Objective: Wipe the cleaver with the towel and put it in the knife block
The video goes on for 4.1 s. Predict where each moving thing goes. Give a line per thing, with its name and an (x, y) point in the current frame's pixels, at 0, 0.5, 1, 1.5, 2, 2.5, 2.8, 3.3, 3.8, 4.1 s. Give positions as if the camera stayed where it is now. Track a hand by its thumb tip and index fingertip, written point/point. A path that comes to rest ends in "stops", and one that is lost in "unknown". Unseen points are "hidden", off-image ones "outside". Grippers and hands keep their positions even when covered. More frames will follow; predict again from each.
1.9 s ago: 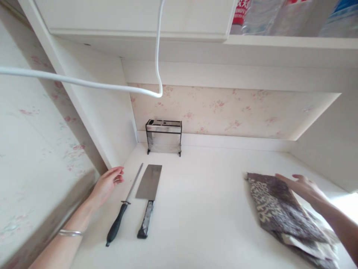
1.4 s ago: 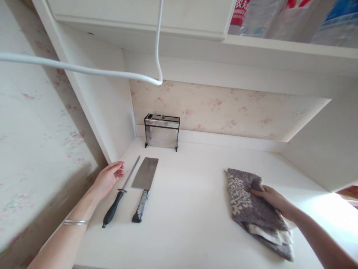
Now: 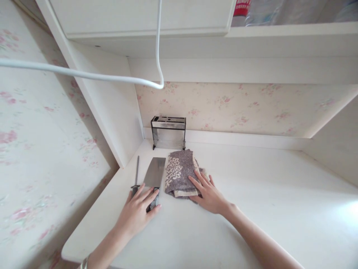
steel cleaver: (154, 178) (158, 170) (159, 168) stops
black-handled honing steel: (135, 186) (145, 176) (146, 173) (143, 172) (145, 175) stops
left hand: (156, 208)/(159, 191) (157, 196)/(160, 182) (154, 188)/(155, 176) (143, 184)/(149, 179) (175, 193)/(175, 194) (202, 203)/(191, 212) (201, 197)/(193, 208) (202, 199)/(195, 210) (204, 203)/(197, 211) (205, 208)/(198, 212)
right hand: (191, 198)/(189, 177) (184, 200)/(189, 175) (181, 194)/(191, 176) (181, 195)/(191, 175) (199, 206)/(198, 207) (199, 206)/(202, 211) (198, 205)/(198, 209) (200, 207)/(197, 209) (200, 206)/(199, 211) (200, 208)/(200, 212)

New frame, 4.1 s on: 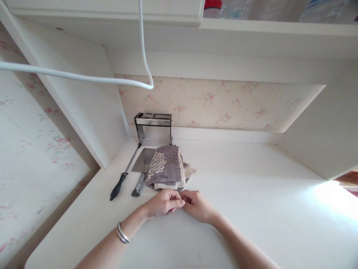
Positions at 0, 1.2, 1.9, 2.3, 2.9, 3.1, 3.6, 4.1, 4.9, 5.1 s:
left hand: (186, 202)/(179, 207) (185, 208)/(178, 206) (186, 209)/(180, 209) (186, 211)/(181, 211) (187, 205)/(183, 212) stops

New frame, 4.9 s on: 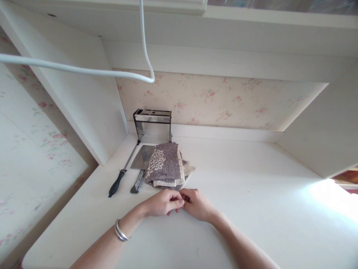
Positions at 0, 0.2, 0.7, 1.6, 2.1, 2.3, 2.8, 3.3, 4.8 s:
left hand: (186, 202)/(180, 209) (186, 202)/(181, 206) (183, 199)/(179, 199) (185, 198)/(180, 202) (184, 199)/(180, 202) (185, 199)/(180, 202) (185, 199)/(180, 202) (175, 172)/(173, 175) (139, 113)/(140, 113)
right hand: (184, 202)/(179, 204) (184, 202)/(179, 205) (183, 200)/(178, 203) (182, 200)/(179, 204) (182, 201)/(179, 205) (182, 201)/(179, 204) (183, 201)/(179, 205) (182, 194)/(178, 190) (170, 131)/(168, 119)

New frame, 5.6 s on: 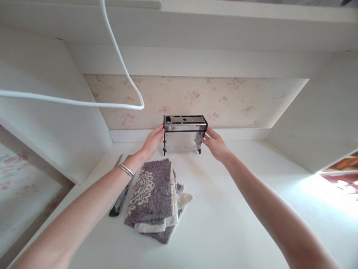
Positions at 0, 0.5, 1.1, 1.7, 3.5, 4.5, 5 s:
brown patterned towel: (156, 197) (156, 197) (156, 197) (161, 185) (179, 191) (233, 172) (209, 184)
steel cleaver: (122, 193) (122, 193) (122, 193) (122, 181) hidden hidden (148, 164)
left hand: (164, 131)/(164, 124) (172, 128)/(172, 123) (142, 155)/(142, 154) (128, 194)/(121, 197) (172, 226)/(182, 223) unknown
right hand: (203, 142)/(200, 126) (207, 141)/(206, 126) (179, 190)/(173, 173) (166, 208)/(160, 187) (181, 193)/(180, 184) (244, 171)/(236, 163) unknown

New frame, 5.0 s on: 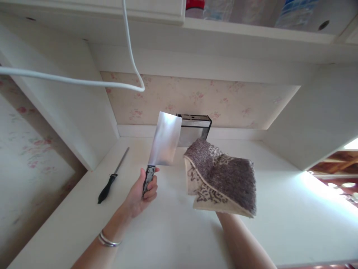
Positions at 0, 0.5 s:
brown patterned towel: (211, 171) (186, 181)
steel cleaver: (164, 146) (190, 151)
left hand: (144, 169)/(157, 171) (174, 184)/(178, 193)

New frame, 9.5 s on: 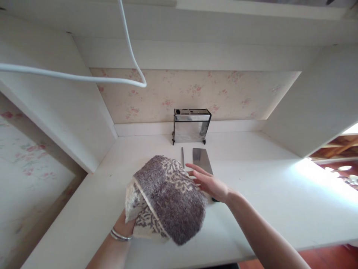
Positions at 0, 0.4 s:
brown patterned towel: (167, 199) (197, 212)
right hand: (194, 172)/(186, 168) (204, 193)/(196, 184)

